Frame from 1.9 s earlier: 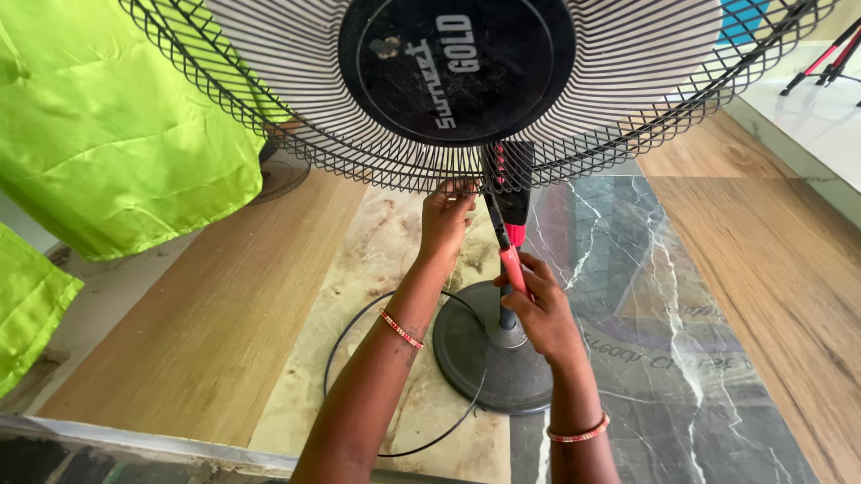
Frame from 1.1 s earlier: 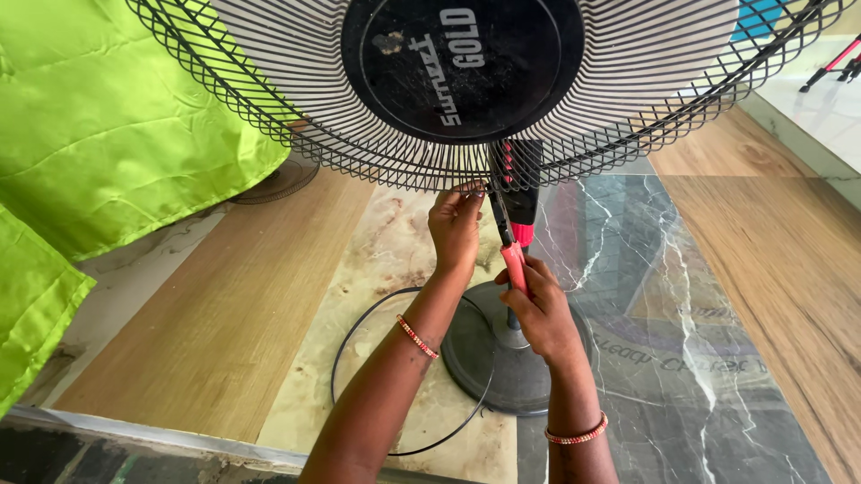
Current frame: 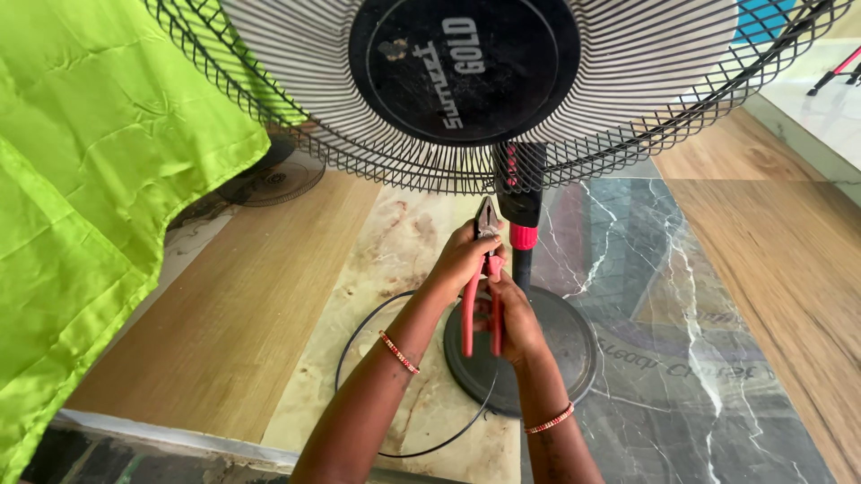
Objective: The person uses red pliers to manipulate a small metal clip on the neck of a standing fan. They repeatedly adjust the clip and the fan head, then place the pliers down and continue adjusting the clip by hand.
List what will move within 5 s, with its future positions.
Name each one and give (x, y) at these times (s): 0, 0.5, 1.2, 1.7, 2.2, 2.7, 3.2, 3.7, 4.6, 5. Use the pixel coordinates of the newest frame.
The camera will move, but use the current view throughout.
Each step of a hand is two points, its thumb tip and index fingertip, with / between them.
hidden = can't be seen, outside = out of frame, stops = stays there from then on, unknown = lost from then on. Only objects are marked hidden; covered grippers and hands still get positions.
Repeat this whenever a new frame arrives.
red-handled pliers: (486, 262) (498, 256) (487, 239) (490, 244) (500, 240) (492, 242) (492, 238) (490, 232) (495, 231) (514, 240)
left hand: (496, 237)/(502, 229) (481, 290)/(482, 285) (451, 290)/(469, 249) (477, 301)/(484, 251) (481, 295)/(483, 253) (473, 299)/(475, 253) (488, 312)/(473, 261) (452, 292)/(449, 257) (458, 299)/(455, 260) (477, 303)/(475, 264)
right hand: (497, 281)/(483, 268) (502, 287)/(507, 271) (499, 279)/(504, 265) (502, 283)/(504, 274) (511, 278)/(515, 271) (506, 278)/(507, 271) (504, 278)/(499, 266) (506, 268)/(505, 254) (526, 269)/(518, 247) (549, 278)/(545, 256)

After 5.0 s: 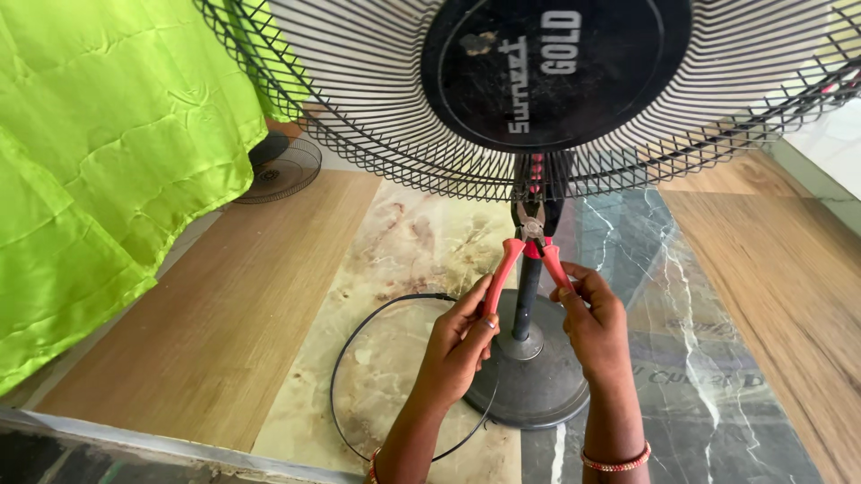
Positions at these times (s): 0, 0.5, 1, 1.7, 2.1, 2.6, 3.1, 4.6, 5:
red-handled pliers: (531, 250) (515, 259) (524, 249) (526, 243) (521, 250) (535, 269) (539, 275) (526, 265) (524, 265)
left hand: (494, 315)/(491, 274) (505, 337)/(488, 277) (510, 322)/(497, 266) (522, 328)/(507, 267) (501, 330)/(487, 270) (547, 346)/(517, 274) (491, 248)/(491, 230) (500, 198)/(503, 195) (501, 199)/(500, 195)
right hand: (565, 290)/(560, 267) (555, 291)/(547, 274) (553, 288)/(549, 272) (549, 283)/(545, 267) (552, 282)/(549, 266) (544, 285)/(513, 294) (543, 297)/(521, 276) (520, 290)/(512, 284) (521, 287)/(517, 281)

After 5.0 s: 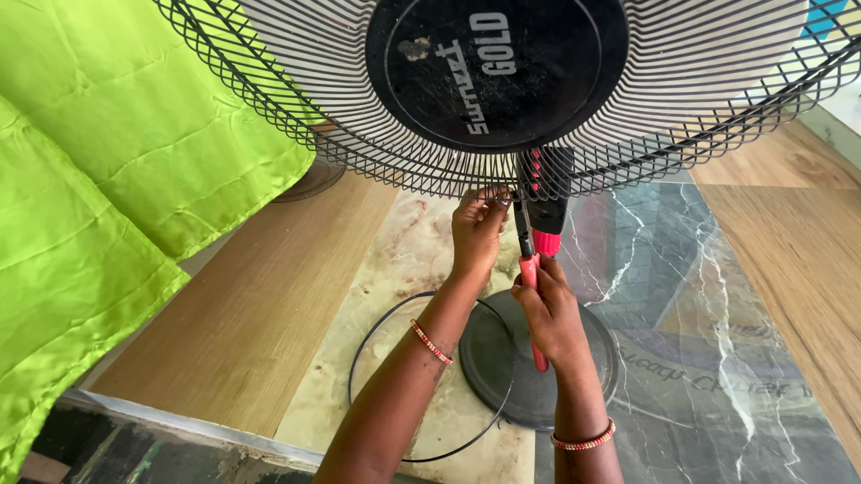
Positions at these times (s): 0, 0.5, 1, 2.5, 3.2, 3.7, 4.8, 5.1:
red-handled pliers: (527, 266) (520, 264) (517, 261) (522, 263) (516, 265) (514, 263) (524, 253) (550, 253)
left hand: (507, 200)/(506, 196) (504, 199)/(504, 200) (533, 224)/(540, 221) (504, 199)/(503, 197) (500, 198)/(511, 201) (502, 198)/(538, 192) (493, 189)/(514, 199) (506, 195)/(526, 192)
right hand: (523, 289)/(521, 282) (525, 280)/(507, 262) (536, 272)/(516, 275) (519, 277)/(514, 266) (525, 268)/(504, 263) (536, 272)/(493, 267) (518, 295)/(533, 262) (544, 293)/(559, 262)

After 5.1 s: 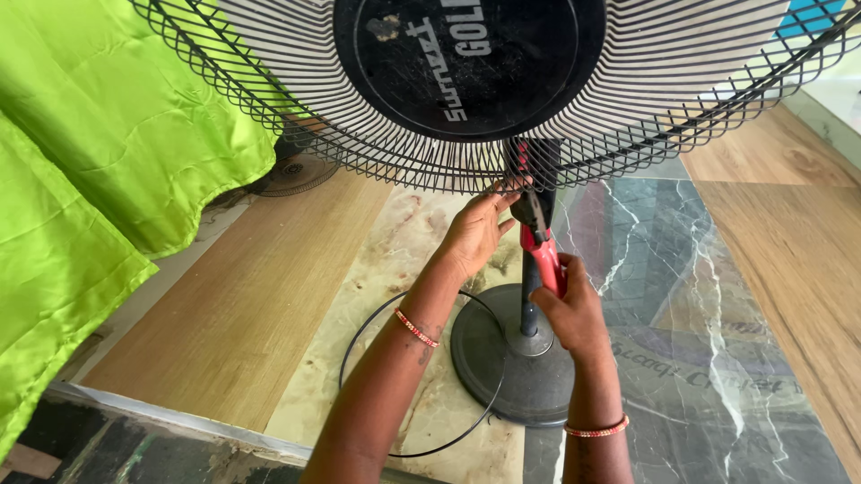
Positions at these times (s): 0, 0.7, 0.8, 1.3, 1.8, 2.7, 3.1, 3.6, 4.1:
red-handled pliers: (542, 250) (547, 252) (545, 251) (541, 251) (536, 249) (528, 256) (500, 292) (509, 435) (509, 452)
black standing fan: (468, 52) (469, 58) (467, 58) (447, 57) (449, 57) (455, 83) stops
left hand: (496, 190)/(518, 187) (501, 194)/(504, 194) (504, 191)/(505, 195) (481, 188)/(498, 200) (488, 193)/(499, 203) (466, 337)/(474, 343) (457, 395)/(465, 400) (467, 407)/(468, 404) (476, 417)/(476, 408)
right hand: (536, 291)/(552, 259) (538, 290)/(555, 256) (537, 290)/(556, 257) (535, 291)/(553, 259) (534, 295)/(548, 260) (525, 300)/(540, 260) (514, 332)/(523, 295) (515, 456)/(528, 437) (508, 462)/(521, 440)

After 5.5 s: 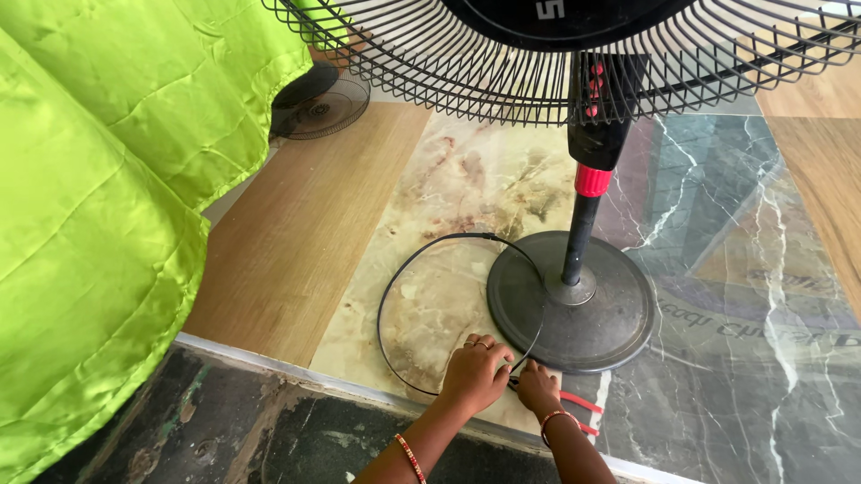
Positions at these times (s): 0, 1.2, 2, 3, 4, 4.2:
left hand: (507, 367)/(506, 360) (525, 345)/(529, 326) (547, 281)/(558, 266) (574, 314)/(567, 306) (556, 289)/(561, 277) (558, 291)/(563, 276)
right hand: (517, 386)/(523, 375) (517, 361)/(521, 361) (584, 298)/(591, 288) (590, 299)/(587, 285) (566, 303)/(580, 293) (570, 299)/(584, 290)

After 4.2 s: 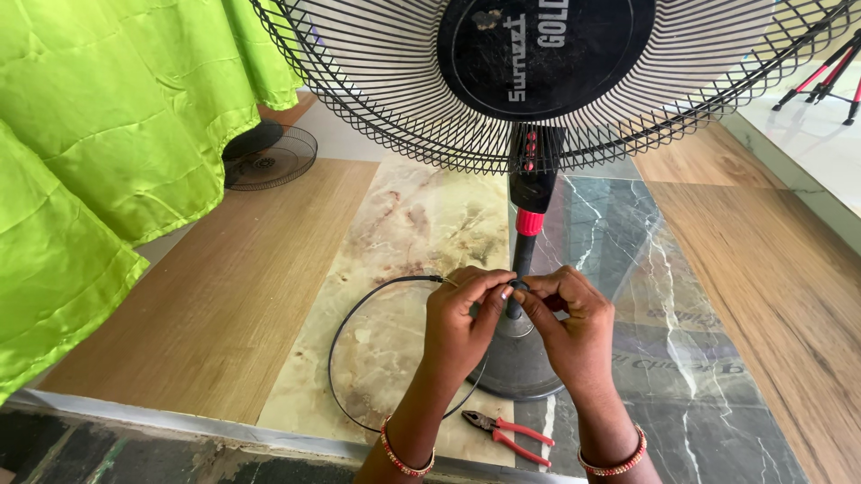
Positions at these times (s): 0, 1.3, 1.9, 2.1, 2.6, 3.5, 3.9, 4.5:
small dark wire clip: (518, 284) (528, 297) (531, 294) (530, 298) (529, 306) (519, 306) (516, 306) (510, 290)
left hand: (508, 287)/(511, 274) (510, 301)/(520, 296) (517, 300)/(521, 294) (516, 301)/(523, 294) (524, 309)/(518, 307) (508, 297)/(499, 303) (510, 297)/(495, 303) (501, 281)/(492, 285)
right hand: (516, 294)/(526, 286) (549, 303)/(542, 299) (548, 293)/(542, 306) (545, 297)/(539, 308) (544, 295)/(536, 291) (528, 314)/(528, 297) (515, 315)/(524, 309) (508, 296)/(519, 304)

